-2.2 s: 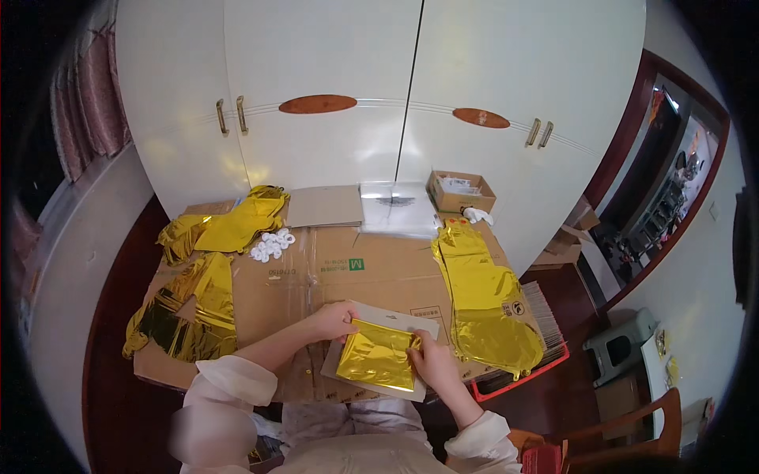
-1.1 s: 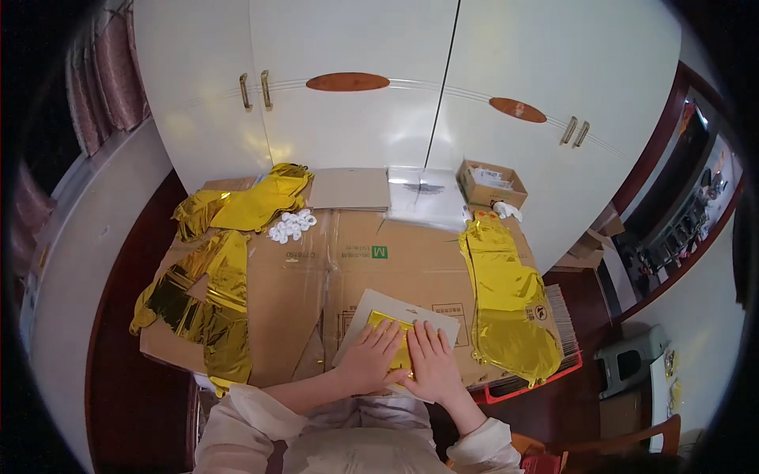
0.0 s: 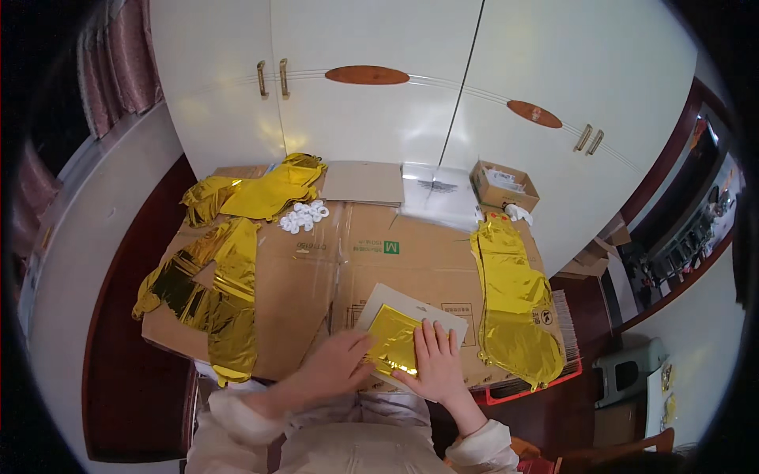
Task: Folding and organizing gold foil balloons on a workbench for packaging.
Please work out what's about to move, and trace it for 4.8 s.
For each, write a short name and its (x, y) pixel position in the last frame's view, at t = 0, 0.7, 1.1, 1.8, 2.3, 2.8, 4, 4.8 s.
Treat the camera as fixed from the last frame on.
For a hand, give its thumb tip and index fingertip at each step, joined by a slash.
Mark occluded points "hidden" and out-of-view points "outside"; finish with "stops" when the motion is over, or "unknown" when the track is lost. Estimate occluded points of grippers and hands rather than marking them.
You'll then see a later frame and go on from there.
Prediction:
folded gold foil balloon: (395, 341) (387, 359) (389, 360) (394, 364) (397, 364) (396, 368) (237, 317) (276, 307)
cardboard backing card: (403, 335) (399, 346) (398, 350) (400, 357) (402, 357) (402, 364) (250, 302) (293, 294)
cardboard backing card: hidden hidden hidden hidden hidden (421, 327) (369, 193) (357, 182)
left hand: (371, 368)/(374, 346) (389, 389)/(398, 395) (390, 388)/(397, 397) (395, 393)/(403, 398) (395, 395)/(402, 399) (390, 399)/(397, 404) (242, 351)/(242, 356) (286, 342)/(287, 345)
right hand: (394, 372)/(422, 328) (419, 357)/(418, 333) (431, 344)/(423, 325) (436, 358)/(433, 339) (447, 331)/(449, 325) (429, 345)/(439, 338) (410, 242)/(392, 212) (439, 222)/(437, 209)

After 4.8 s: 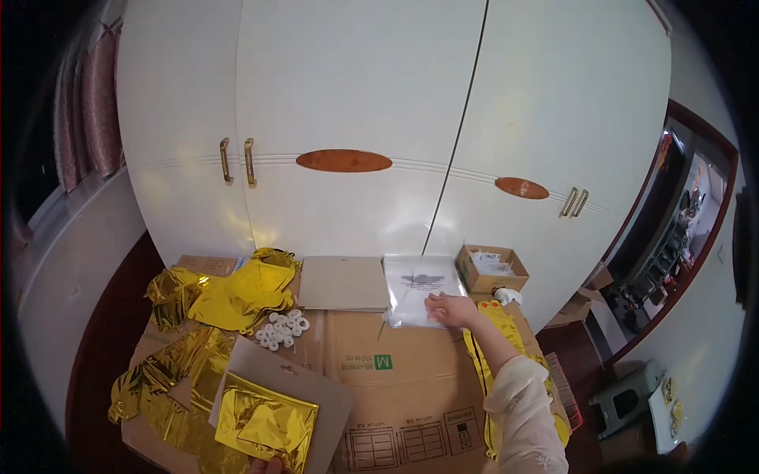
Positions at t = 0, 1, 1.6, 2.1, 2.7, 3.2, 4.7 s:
folded gold foil balloon: (266, 424) outside outside outside outside stops
cardboard backing card: (282, 409) outside outside outside outside outside (358, 471)
clear plastic bag with printed text: (423, 290) (403, 417) (399, 425) (399, 429) (395, 438) (389, 445) (377, 447)
left hand: (281, 459)/(284, 462) outside outside outside outside outside outside
right hand: (429, 317)/(426, 302) (405, 453)/(405, 441) (409, 452)/(406, 445) (397, 462)/(399, 458) (377, 459)/(382, 455) (372, 463)/(373, 461) (359, 465)/(364, 465)

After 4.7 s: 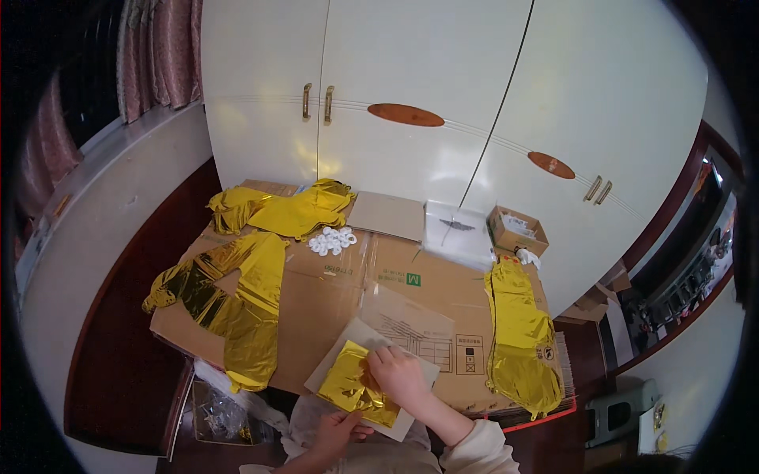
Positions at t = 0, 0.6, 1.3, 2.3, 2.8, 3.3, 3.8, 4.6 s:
folded gold foil balloon: (359, 384) (367, 374) (365, 370) (370, 369) (378, 373) (379, 372) (381, 365) (392, 326)
cardboard backing card: (370, 378) (371, 369) (369, 366) (376, 363) (383, 367) (383, 367) (385, 360) (397, 325)
clear plastic bag with printed text: (397, 335) (381, 354) (370, 363) (375, 367) (382, 370) (382, 370) (384, 364) (396, 328)
left hand: (358, 412)/(365, 417) (363, 402)/(370, 412) (360, 411)/(371, 416) (354, 420)/(367, 419) (371, 427)/(382, 422) (345, 415)/(349, 400) (353, 405)/(362, 393) (323, 251)/(319, 250)
right hand: (374, 365)/(379, 364) (372, 391)/(374, 387) (366, 408)/(363, 389) (363, 404)/(359, 382) (372, 406)/(376, 384) (372, 409)/(376, 385) (384, 397)/(380, 381) (409, 341)/(407, 334)

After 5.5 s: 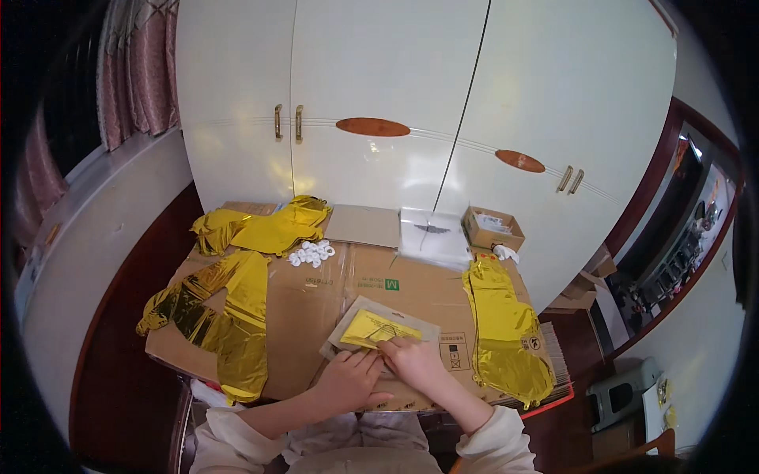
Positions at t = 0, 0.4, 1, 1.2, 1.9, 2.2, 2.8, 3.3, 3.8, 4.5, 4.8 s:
folded gold foil balloon: (381, 333) (375, 339) (378, 349) stops
cardboard backing card: (383, 332) (378, 337) (381, 345) stops
clear plastic bag with printed text: (381, 338) (376, 342) (379, 349) stops
left hand: (390, 395)/(378, 361) (396, 392)/(374, 370) (380, 415)/(366, 387) (386, 414)/(369, 384) (365, 418)/(353, 390) (369, 415)/(354, 386) (383, 401)/(365, 384) (346, 401)/(332, 393) (330, 269)/(327, 270) (339, 255)/(338, 256) (326, 268)/(323, 268)
right hand: (387, 355)/(389, 351) (383, 368)/(379, 358) (381, 380)/(381, 376) (381, 382)/(379, 375) (382, 389)/(379, 377) (382, 388)/(379, 375) (382, 387)/(380, 375) (376, 389)/(376, 378) (351, 364)/(360, 335) stops

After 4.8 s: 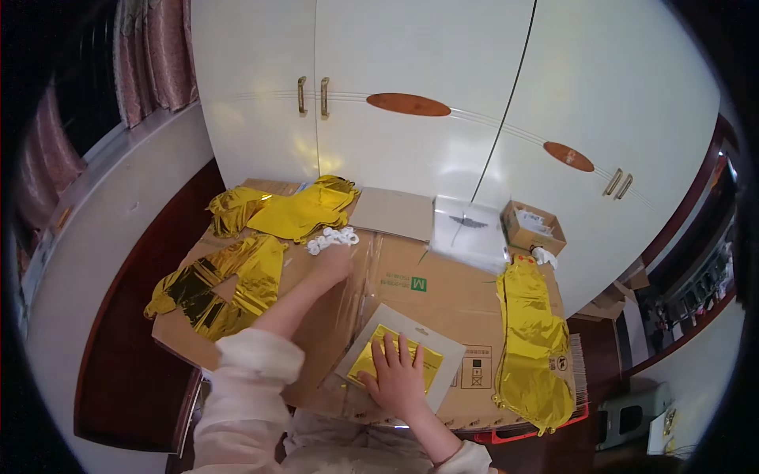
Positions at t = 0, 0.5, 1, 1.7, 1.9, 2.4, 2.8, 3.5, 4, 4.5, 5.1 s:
thin clear plastic straw: (345, 288) (332, 406) (334, 400) (338, 390) (339, 388) hidden hidden hidden hidden hidden hidden
left hand: (348, 259)/(345, 258) (324, 421)/(324, 414) (326, 419)/(321, 418) (330, 407)/(333, 394) (330, 408)/(333, 395) (332, 408)/(335, 394) (331, 407)/(338, 394) (335, 408)/(335, 401) (335, 410)/(337, 401) (334, 406)/(340, 398) (337, 408)/(342, 393)

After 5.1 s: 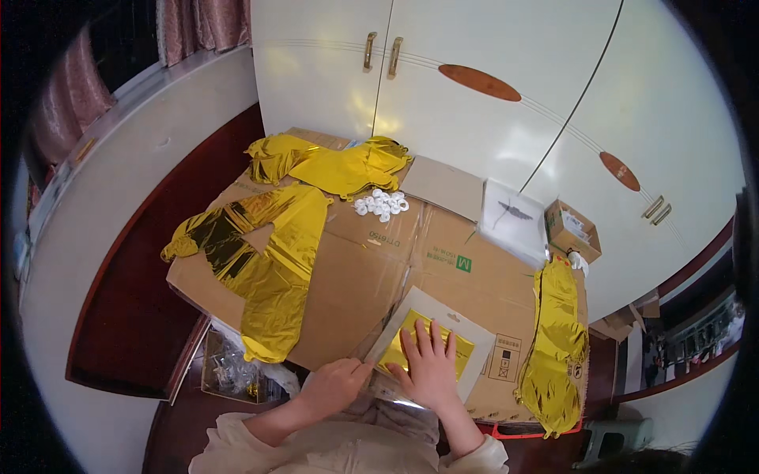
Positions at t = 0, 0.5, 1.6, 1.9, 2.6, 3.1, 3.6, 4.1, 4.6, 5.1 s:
left hand: (361, 379)/(369, 364) (362, 374)/(371, 365) (354, 382)/(366, 366) (355, 382)/(369, 364) (348, 384)/(363, 365) (356, 379)/(368, 363) (352, 378)/(370, 364) (357, 382)/(357, 379) (369, 374)/(369, 368) (359, 375)/(369, 365)
right hand: (391, 365)/(408, 330) (391, 364)/(407, 331) (391, 366)/(404, 339) (391, 365)/(403, 338) (390, 365)/(404, 341) (390, 365)/(403, 340) (390, 365)/(397, 342) stops

